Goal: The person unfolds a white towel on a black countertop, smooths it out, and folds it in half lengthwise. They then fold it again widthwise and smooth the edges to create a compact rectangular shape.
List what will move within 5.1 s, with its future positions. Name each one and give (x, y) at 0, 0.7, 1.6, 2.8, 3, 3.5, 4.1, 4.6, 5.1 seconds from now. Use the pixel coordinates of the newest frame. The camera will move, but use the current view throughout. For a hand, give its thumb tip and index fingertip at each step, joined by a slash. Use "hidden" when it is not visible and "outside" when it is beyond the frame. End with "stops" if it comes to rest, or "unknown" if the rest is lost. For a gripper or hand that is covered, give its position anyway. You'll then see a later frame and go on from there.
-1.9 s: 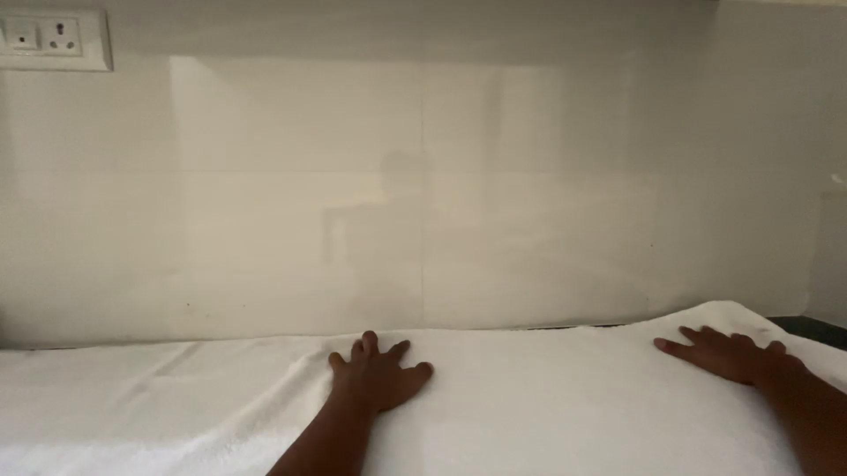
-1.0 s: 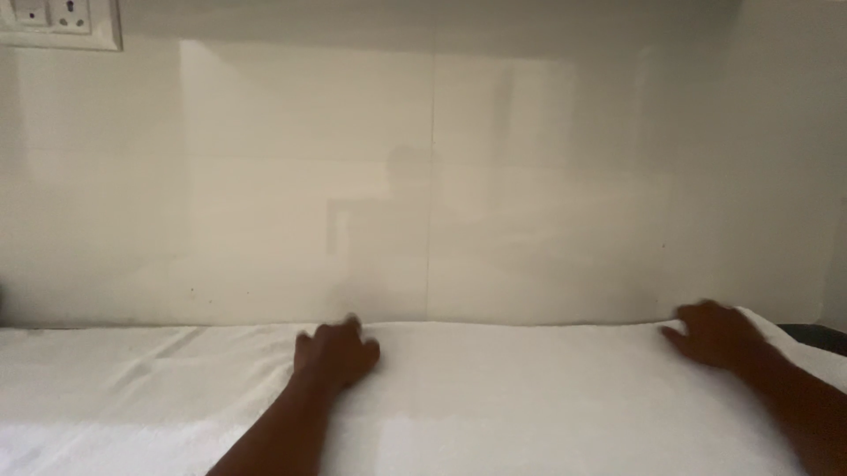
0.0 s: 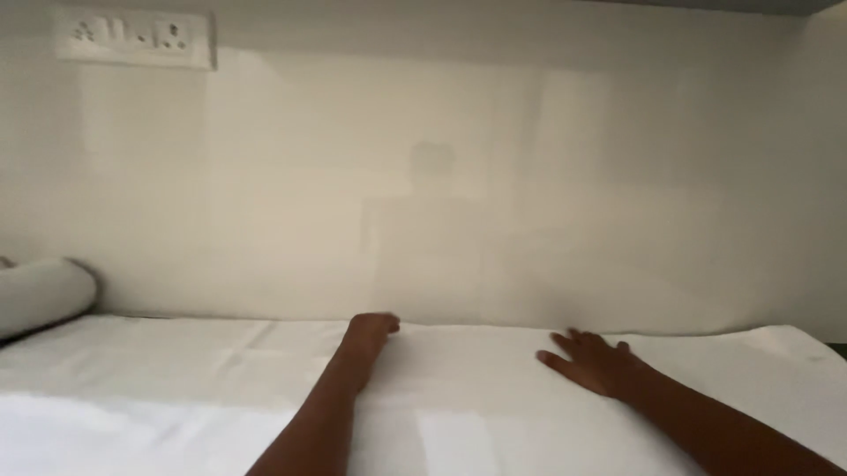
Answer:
white towel: (490, 410) (404, 438) (357, 474) outside outside outside outside outside outside
left hand: (394, 330)/(391, 339) (189, 394)/(179, 374) (65, 423)/(72, 393) outside outside outside (195, 341)/(194, 338) (310, 414)/(310, 384) (291, 416)/(280, 418)
right hand: (539, 363)/(555, 337) (354, 387)/(376, 373) unknown

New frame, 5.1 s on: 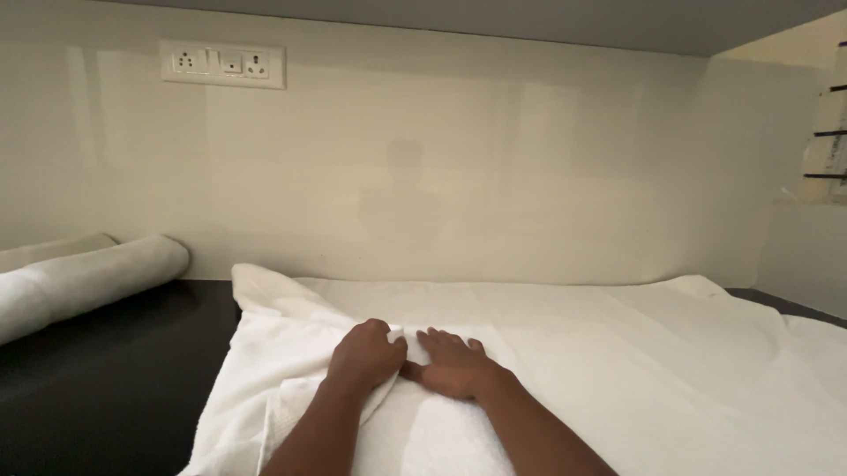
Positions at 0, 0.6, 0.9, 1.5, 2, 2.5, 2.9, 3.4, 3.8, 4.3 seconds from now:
white towel: (543, 383) (547, 386) (539, 383) (551, 380) (599, 381) (601, 377) (602, 382) (599, 378) (596, 376) (561, 375)
left hand: (399, 344)/(385, 348) (408, 351)/(384, 341) (401, 350)/(385, 336) (454, 282)/(444, 267) (543, 334)/(542, 316) (543, 343)/(540, 320) (541, 336)/(538, 314) (543, 336)/(540, 312) (541, 335)/(538, 310) (547, 325)/(532, 297)
right hand: (396, 368)/(421, 332) (457, 354)/(478, 332) (527, 350)/(543, 330) (529, 351)/(549, 332) (542, 372)/(559, 332) (740, 366)/(763, 372) outside outside (827, 360)/outside (618, 323)/(619, 317)

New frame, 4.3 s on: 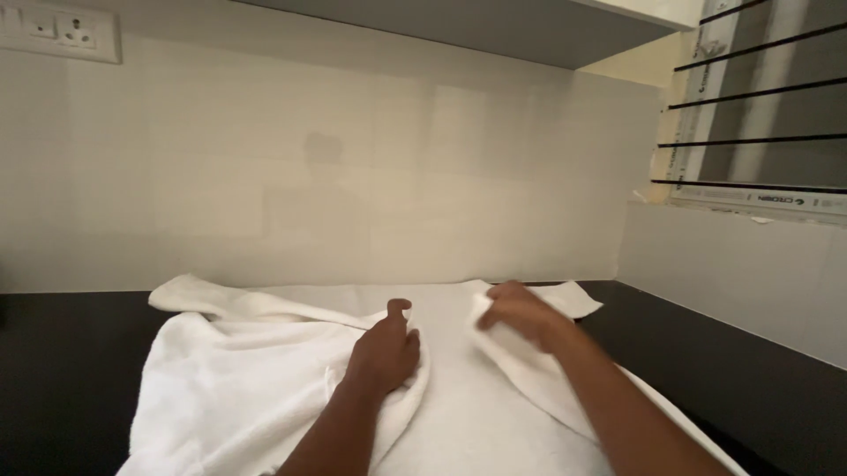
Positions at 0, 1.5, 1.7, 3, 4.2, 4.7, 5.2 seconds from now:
white towel: (430, 383) (410, 389) (410, 389) (414, 385) (421, 389) (399, 389) (326, 384)
left hand: (414, 333)/(403, 304) (413, 344)/(413, 351) (414, 342)/(417, 354) (425, 355)/(422, 362) (449, 370)/(434, 370) (385, 366)/(374, 353) (226, 375)/(248, 366)
right hand: (485, 326)/(488, 319) (420, 365)/(423, 350) (430, 366)/(427, 356) (442, 365)/(422, 351) (458, 360)/(441, 355) (418, 361)/(418, 358) (314, 375)/(335, 367)

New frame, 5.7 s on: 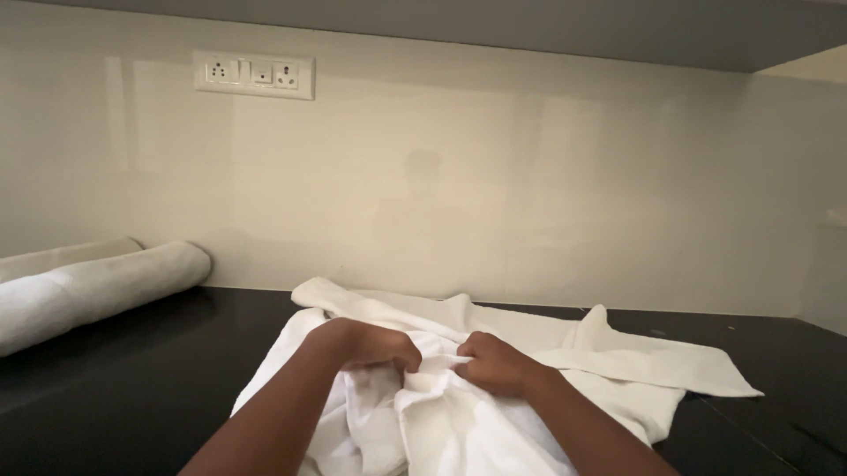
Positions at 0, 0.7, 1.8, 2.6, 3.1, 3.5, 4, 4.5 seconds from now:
left hand: (411, 368)/(403, 377) (391, 370)/(381, 362) (389, 323)/(381, 336) (387, 331)/(378, 354) (389, 333)/(380, 352) (389, 334)/(379, 347) (383, 334)/(374, 346) (372, 296)/(363, 312)
right hand: (455, 370)/(463, 370) (477, 356)/(493, 360) (480, 343)/(486, 353) (472, 352)/(489, 352) (494, 362)/(495, 348) (482, 344)/(504, 357) (480, 355)/(503, 367) (474, 336)/(511, 344)

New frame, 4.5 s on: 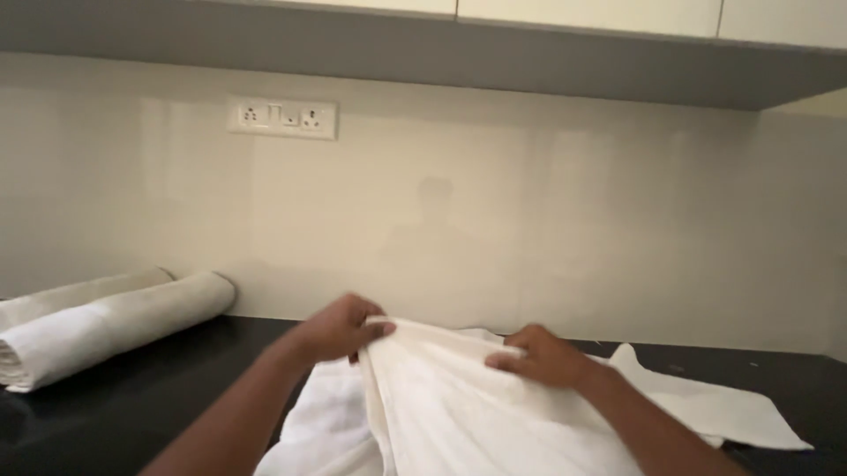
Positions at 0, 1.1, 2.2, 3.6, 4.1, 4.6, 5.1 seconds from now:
white towel: (470, 410) (352, 242) (357, 227) (492, 6) (479, 118) (549, 140) (530, 126)
left hand: (393, 324)/(384, 338) (134, 71)/(128, 93) (91, 60)/(89, 67) outside outside outside/(250, 6) outside
right hand: (488, 361)/(523, 369) (603, 228)/(613, 227) (654, 175)/(650, 173) outside outside outside outside

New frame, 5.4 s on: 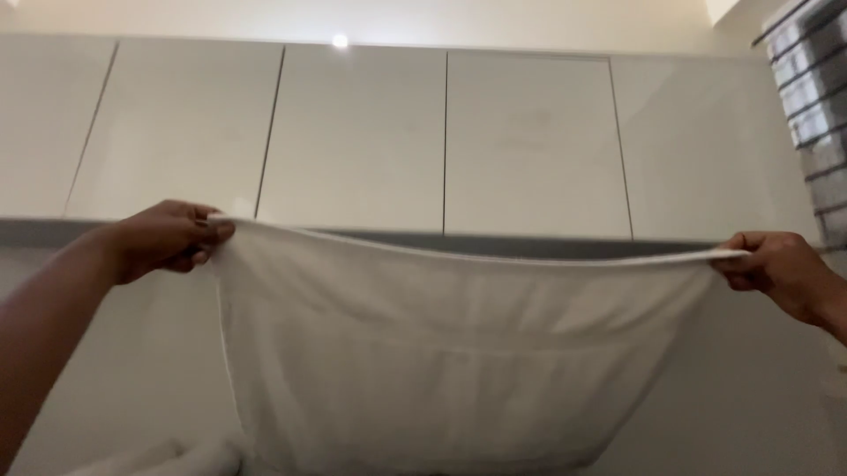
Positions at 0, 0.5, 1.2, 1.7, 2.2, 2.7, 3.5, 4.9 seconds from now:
white towel: (443, 364) outside outside outside outside outside outside outside
left hand: (234, 222)/(232, 241) outside outside outside outside outside outside outside
right hand: (722, 252)/(717, 259) outside outside outside outside outside outside outside

